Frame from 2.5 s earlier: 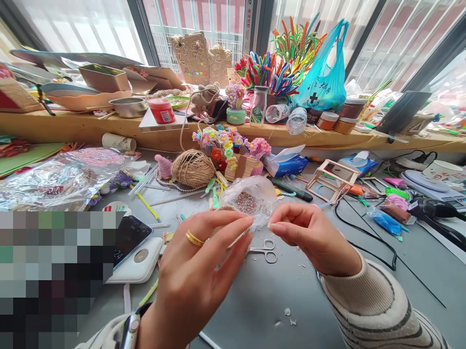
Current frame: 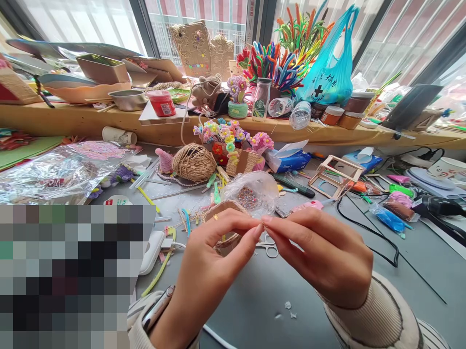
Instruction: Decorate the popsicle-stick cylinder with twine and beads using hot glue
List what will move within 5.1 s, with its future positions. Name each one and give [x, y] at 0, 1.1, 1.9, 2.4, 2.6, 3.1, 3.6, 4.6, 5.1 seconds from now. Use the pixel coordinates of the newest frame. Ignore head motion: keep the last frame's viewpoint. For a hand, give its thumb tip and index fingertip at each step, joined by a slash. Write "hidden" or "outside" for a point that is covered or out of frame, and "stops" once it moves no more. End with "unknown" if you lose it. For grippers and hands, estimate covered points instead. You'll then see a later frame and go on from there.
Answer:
twine-wrapped popsicle-stick cylinder: [227, 225] [227, 225] [227, 225] [233, 223] [234, 227] [305, 223] hidden hidden hidden
small piece of twine: [261, 222] [263, 223] [271, 213] [271, 210] [269, 209] [306, 191] [292, 184] [286, 187] [284, 183]
left hand: [260, 232]/[269, 240] [258, 232]/[269, 237] [242, 243]/[235, 222] [247, 230]/[239, 244] [242, 222]/[240, 235] [280, 174]/[289, 193] [270, 183]/[280, 198] [269, 190]/[282, 201] [263, 187]/[275, 198]
right hand: [274, 233]/[266, 221] [276, 229]/[266, 220] [276, 222]/[271, 216] [277, 218]/[271, 214] [277, 216]/[270, 213] [324, 207]/[318, 191] [316, 206]/[307, 188] [308, 209]/[293, 193] [304, 208]/[290, 188]

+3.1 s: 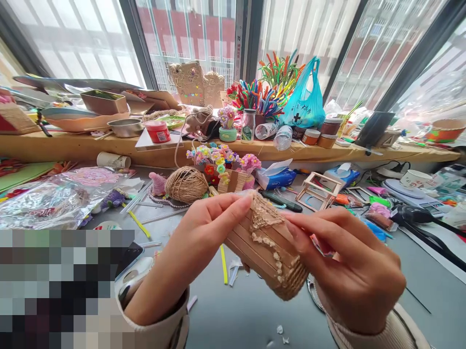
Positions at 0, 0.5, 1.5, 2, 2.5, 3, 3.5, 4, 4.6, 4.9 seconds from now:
twine-wrapped popsicle-stick cylinder: [264, 244] [259, 225] [248, 228] [242, 230] [251, 262] [247, 263] [245, 260] [246, 253] stops
small piece of twine: [280, 214] [266, 209] [262, 211] [260, 208] [268, 227] [260, 241] [260, 241] [261, 239] stops
left hand: [257, 201]/[267, 216] [247, 209]/[257, 221] [247, 215]/[260, 224] [242, 213]/[254, 221] [245, 215]/[252, 238] [251, 218]/[248, 243] [248, 221]/[244, 249] [250, 224]/[238, 249] [249, 215]/[240, 247] [250, 218]/[235, 247]
right hand: [295, 227]/[286, 215] [287, 227]/[275, 213] [281, 230]/[266, 217] [277, 229]/[264, 213] [279, 229]/[272, 227] [272, 244]/[265, 241] [273, 243]/[267, 243] [273, 241]/[267, 240] stops

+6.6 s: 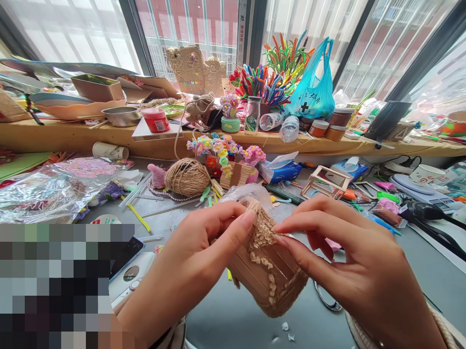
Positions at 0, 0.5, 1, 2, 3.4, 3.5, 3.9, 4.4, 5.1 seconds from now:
twine-wrapped popsicle-stick cylinder: [264, 258] [263, 254] [200, 202] [216, 212] [216, 206] [216, 205] [224, 202] [247, 231] [249, 239]
pink hot glue gun: hidden hidden [309, 227] [309, 227] [308, 223] [309, 222] [320, 167] [356, 165] [356, 167]
small piece of twine: [273, 232] [275, 232] [256, 267] [251, 281] hidden hidden hidden hidden hidden
left hand: [261, 217]/[245, 245] [258, 214]/[250, 243] [187, 175]/[199, 189] [209, 181]/[212, 206] [205, 180]/[211, 197] [204, 180]/[210, 196] [211, 178]/[216, 190] [220, 197]/[232, 207] [220, 205]/[238, 219]
right hand: [287, 237]/[278, 234] [289, 233]/[282, 235] [264, 266]/[261, 269] [257, 281]/[252, 283] [306, 230]/[314, 229] [308, 227]/[315, 226] [312, 183]/[324, 175] [332, 184]/[358, 170] [333, 189]/[351, 185]

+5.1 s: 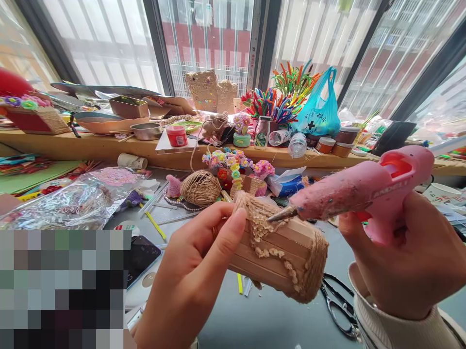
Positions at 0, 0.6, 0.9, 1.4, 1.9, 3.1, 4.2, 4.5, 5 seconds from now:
twine-wrapped popsicle-stick cylinder: [275, 247] [275, 247] [275, 247] [274, 246] [274, 246] [269, 239] [262, 233] stops
pink hot glue gun: [366, 189] [367, 189] [368, 189] [368, 190] [369, 190] [382, 195] [378, 200] [375, 200] [362, 198]
left hand: [251, 216]/[263, 229] [250, 213]/[260, 222] [252, 213]/[258, 223] [251, 215]/[258, 223] [249, 212]/[260, 226] [251, 212]/[259, 222] [250, 211]/[257, 223] [252, 210]/[254, 229] [252, 209]/[252, 230]
right hand: [345, 206]/[362, 203] [346, 208]/[360, 214] [346, 207]/[363, 215] [345, 207]/[360, 209] [347, 205]/[380, 234] [345, 206]/[373, 224] [339, 215]/[400, 181] [338, 213]/[392, 186] [334, 212]/[382, 180]

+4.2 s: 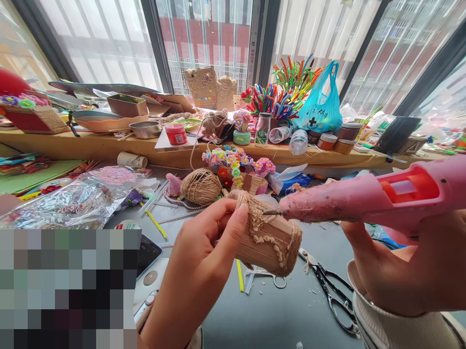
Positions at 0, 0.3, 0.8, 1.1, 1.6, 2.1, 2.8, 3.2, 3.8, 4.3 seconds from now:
twine-wrapped popsicle-stick cylinder: [262, 233] [261, 233] [259, 234] [260, 235] [261, 235] [261, 236] [225, 205] hidden hidden hidden
pink hot glue gun: [382, 198] [379, 198] [366, 197] [362, 195] [363, 196] [365, 205] [352, 175] [327, 226] [321, 233] [319, 236]
left hand: [249, 210]/[256, 222] [251, 209]/[253, 228] [252, 208]/[252, 229] [255, 209]/[252, 230] [256, 210]/[253, 230] [256, 208]/[254, 228] [204, 189]/[216, 187] unknown
right hand: [340, 213]/[405, 178] [340, 212]/[397, 183] [335, 210]/[387, 177] [332, 208]/[385, 177] [336, 210]/[375, 178] [324, 212]/[383, 185] [338, 187]/[355, 180] [325, 231]/[330, 228] [317, 235]/[325, 231] [273, 250]/[271, 252]

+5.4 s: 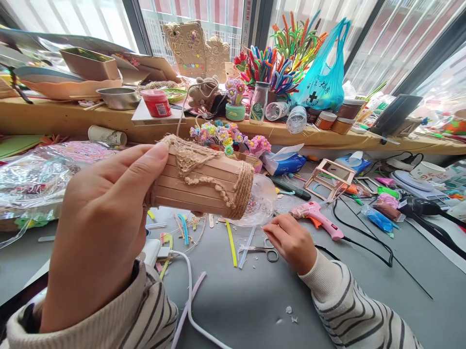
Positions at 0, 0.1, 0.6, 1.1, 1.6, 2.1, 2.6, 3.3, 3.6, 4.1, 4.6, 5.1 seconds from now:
twine-wrapped popsicle-stick cylinder: [200, 178] [203, 179] [216, 186] [235, 191] [252, 179] [256, 180] [256, 178] [296, 205] [294, 206] stops
small piece of twine: [262, 228] [265, 227] [281, 233] [285, 191] [290, 189] [279, 198] [301, 187] [316, 197] [314, 197] [308, 197] [307, 195] [304, 194]
left hand: [162, 150]/[194, 150] [166, 145]/[195, 151] [189, 157]/[203, 168] [220, 167]/[226, 170] [290, 207]/[253, 164] [279, 195]/[254, 167] [273, 191]/[251, 163] [295, 227]/[303, 193] [295, 230]/[302, 198] stops
right hand: [268, 228]/[264, 230] [274, 232]/[266, 230] [302, 248]/[285, 244] [297, 198]/[294, 194] [303, 196]/[304, 192] [291, 203]/[289, 198] [316, 194]/[318, 188] [334, 206]/[333, 196] [333, 205]/[326, 201] [327, 203]/[321, 197] [326, 205]/[316, 201] [320, 205]/[316, 198]

